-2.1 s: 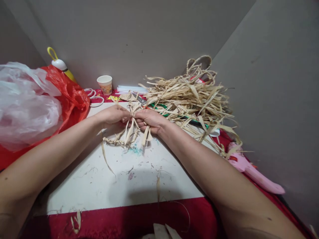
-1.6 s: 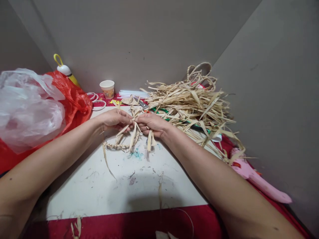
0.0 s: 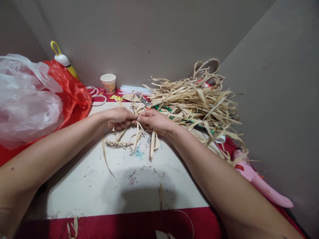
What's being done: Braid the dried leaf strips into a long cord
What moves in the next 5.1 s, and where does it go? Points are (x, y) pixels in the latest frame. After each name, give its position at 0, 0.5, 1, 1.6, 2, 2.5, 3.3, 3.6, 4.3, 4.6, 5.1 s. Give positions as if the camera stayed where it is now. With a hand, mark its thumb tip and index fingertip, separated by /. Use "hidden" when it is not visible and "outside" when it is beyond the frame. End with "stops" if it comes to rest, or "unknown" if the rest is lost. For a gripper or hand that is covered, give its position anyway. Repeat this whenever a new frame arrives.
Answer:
left hand: (140, 118)/(134, 123) (140, 118)/(134, 122) (139, 119)/(131, 119) (139, 120)/(135, 122) (139, 119)/(133, 120) (139, 118)/(132, 117) (137, 116)/(134, 118) (138, 120)/(136, 122) (135, 124)/(134, 126) stops
right hand: (135, 120)/(139, 123) (136, 121)/(141, 123) (137, 120)/(144, 123) (139, 120)/(142, 123) (138, 125)/(137, 131) (138, 124)/(136, 131) (142, 109)/(140, 114) (135, 115)/(138, 122) (134, 122)/(138, 124) stops

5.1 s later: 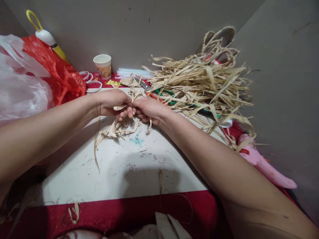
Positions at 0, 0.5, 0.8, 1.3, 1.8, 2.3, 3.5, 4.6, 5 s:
left hand: (133, 108)/(135, 112) (136, 112)/(138, 116) (138, 116)/(141, 119) (124, 101)/(126, 103) (132, 107)/(132, 111) (131, 109)/(131, 112) (134, 109)/(126, 108) (134, 108)/(130, 108) (129, 110)/(127, 115)
right hand: (130, 106)/(134, 111) (132, 106)/(142, 106) (132, 110)/(141, 107) (132, 108)/(133, 109) (132, 109)/(135, 110) (132, 109)/(135, 113) unknown

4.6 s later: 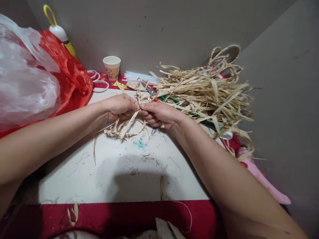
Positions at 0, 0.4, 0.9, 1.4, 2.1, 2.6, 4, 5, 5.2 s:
braided dried leaf cord: (137, 117) (137, 117) (141, 111) (140, 116) (144, 117) (144, 117) (139, 117) (142, 115) (139, 117)
left hand: (142, 111)/(139, 111) (137, 112)/(134, 117) (138, 121)/(135, 119) (129, 135)/(131, 134) (143, 103)/(142, 106) (141, 108)/(143, 114) (142, 113)/(135, 114) (142, 109)/(137, 111) (143, 109)/(137, 113)
right hand: (138, 107)/(147, 113) (140, 114)/(146, 116) (139, 112)/(150, 113) (139, 112)/(142, 113) (144, 108)/(150, 108) (142, 110)/(145, 113) (141, 117)/(141, 124) (146, 100)/(147, 108) (136, 105)/(139, 114)

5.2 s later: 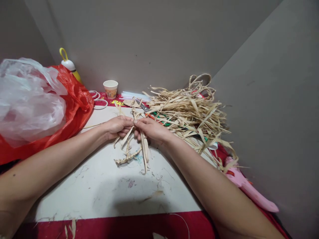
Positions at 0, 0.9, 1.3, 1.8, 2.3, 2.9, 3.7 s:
left hand: (138, 125)/(134, 128) (133, 126)/(130, 132) (135, 135)/(134, 132) (134, 124)/(129, 129) (137, 127)/(136, 130) stops
right hand: (133, 122)/(135, 129) (135, 128)/(138, 130) (134, 127)/(144, 128) (135, 126)/(137, 128) (135, 126)/(136, 129) (135, 128)/(136, 133) (135, 132)/(136, 139)

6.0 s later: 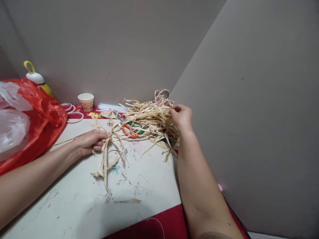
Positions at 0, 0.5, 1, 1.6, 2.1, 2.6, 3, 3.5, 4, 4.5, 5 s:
dried leaf strip: hidden hidden hidden (173, 100) (173, 108) (164, 129) (163, 136) (159, 141) hidden hidden hidden
dried leaf strip: hidden hidden hidden hidden hidden hidden hidden hidden hidden (161, 124) (164, 116)
right hand: (172, 110)/(170, 109) (151, 112)/(148, 112) (151, 114)/(150, 115) (171, 100)/(168, 104) (170, 101)/(169, 104) (155, 115)/(156, 119) (153, 125)/(157, 127) (157, 118)/(160, 122) (145, 129)/(151, 129) (160, 114)/(160, 119) (170, 101)/(167, 101)

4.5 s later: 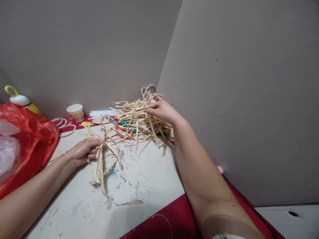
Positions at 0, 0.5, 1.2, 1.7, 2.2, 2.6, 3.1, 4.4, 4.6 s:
dried leaf strip: (150, 121) (150, 113) (130, 143) (117, 154) (118, 153) (114, 149) (114, 151) (124, 157) (126, 158)
right hand: (147, 112)/(148, 116) (152, 98)/(150, 98) (113, 131)/(114, 129) (105, 144)/(109, 144) (108, 144)/(109, 145) (109, 142)/(108, 144) (108, 143)/(107, 146) (105, 145)/(108, 151) (104, 148)/(110, 151)

